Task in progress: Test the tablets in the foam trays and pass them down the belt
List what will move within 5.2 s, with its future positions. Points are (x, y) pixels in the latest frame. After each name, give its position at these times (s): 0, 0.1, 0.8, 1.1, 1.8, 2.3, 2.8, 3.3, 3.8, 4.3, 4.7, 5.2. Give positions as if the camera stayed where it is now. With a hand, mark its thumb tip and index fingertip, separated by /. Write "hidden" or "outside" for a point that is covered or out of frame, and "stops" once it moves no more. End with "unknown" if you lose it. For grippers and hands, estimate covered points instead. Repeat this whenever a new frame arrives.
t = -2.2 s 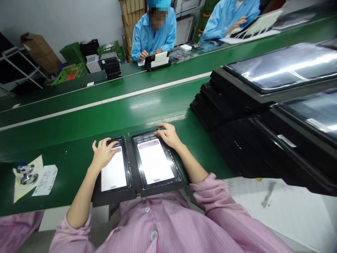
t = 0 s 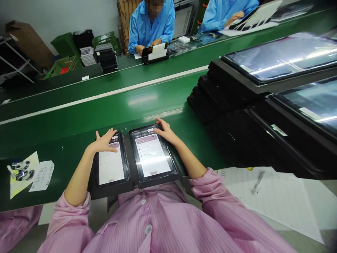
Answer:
left hand: (116, 149)/(116, 131) (116, 151)/(117, 130) (118, 149)/(116, 128) (119, 154)/(118, 130) (119, 154)/(118, 129) (120, 150)/(122, 130) (119, 151)/(124, 144) (119, 151)/(124, 141) (119, 149)/(123, 134) (98, 140)/(100, 136) (95, 149)/(94, 141) (98, 175)/(89, 154)
right hand: (153, 130)/(154, 119) (151, 137)/(154, 121) (160, 142)/(161, 126) (160, 143)/(162, 126) (163, 140)/(164, 127) (162, 136)/(162, 134) (161, 135)/(162, 136) (161, 135)/(161, 133) (161, 135)/(161, 133) (161, 135)/(161, 133) (163, 141)/(161, 136) (140, 190)/(134, 173)

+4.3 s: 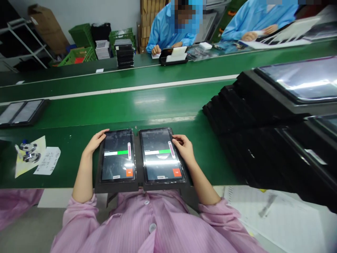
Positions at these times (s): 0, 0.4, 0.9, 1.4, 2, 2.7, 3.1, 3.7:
left hand: (106, 134)/(108, 130) (102, 143)/(102, 134) (104, 169)/(96, 147) (103, 170)/(98, 148) (103, 127)/(113, 130) (100, 144)/(101, 137) (103, 172)/(99, 154) (133, 146)/(133, 135)
right hand: (172, 140)/(172, 137) (174, 146)/(173, 140) (145, 192)/(140, 174) (146, 197)/(141, 174) (143, 194)/(140, 174) (165, 173)/(159, 164) (158, 176)/(155, 163) (172, 135)/(171, 133)

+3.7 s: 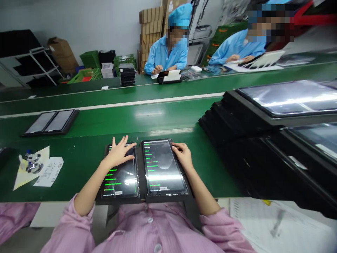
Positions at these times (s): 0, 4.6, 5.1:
black foam tray with two tablets: (51, 122) (81, 124) (111, 144)
left hand: (135, 156)/(136, 145) (99, 130)/(95, 133) unknown

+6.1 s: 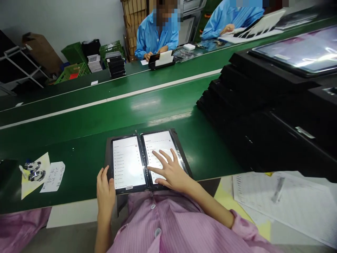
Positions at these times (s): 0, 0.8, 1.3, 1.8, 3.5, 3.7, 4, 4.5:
left hand: (110, 178)/(107, 166) (115, 184)/(108, 168) (114, 182)/(106, 166) (115, 177)/(112, 163) (139, 149)/(133, 139) (138, 150)/(132, 144) (128, 153)/(125, 155) (125, 144)/(127, 139)
right hand: (154, 178)/(149, 167) (167, 174)/(162, 163) (179, 169)/(176, 153) (162, 166)/(159, 156) unknown

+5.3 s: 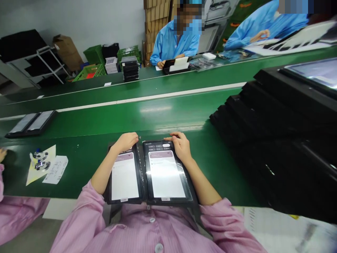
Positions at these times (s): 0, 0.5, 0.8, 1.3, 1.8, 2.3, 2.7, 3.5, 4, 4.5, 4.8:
left hand: (139, 137)/(137, 143) (142, 140)/(143, 141) (143, 143)/(147, 143) (128, 145)/(134, 136) (123, 158)/(128, 151) (126, 199)/(122, 170) (115, 195)/(109, 177) (129, 175)/(126, 160) (140, 149)/(133, 138) stops
right hand: (173, 136)/(164, 139) (176, 135)/(175, 143) (185, 132)/(175, 138) (174, 137)/(168, 143) (173, 141)/(166, 145) (181, 143)/(172, 141) (181, 164)/(171, 162) (183, 156)/(178, 150) (178, 156)/(178, 151) stops

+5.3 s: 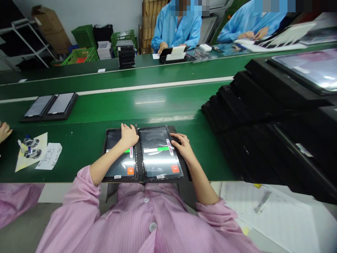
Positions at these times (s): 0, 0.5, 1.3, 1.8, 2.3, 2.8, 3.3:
left hand: (135, 135)/(130, 125) (136, 136)/(132, 124) (139, 136)/(133, 128) (100, 130)/(106, 125) (100, 135)/(105, 129) (102, 163)/(100, 147) (103, 169)/(100, 150)

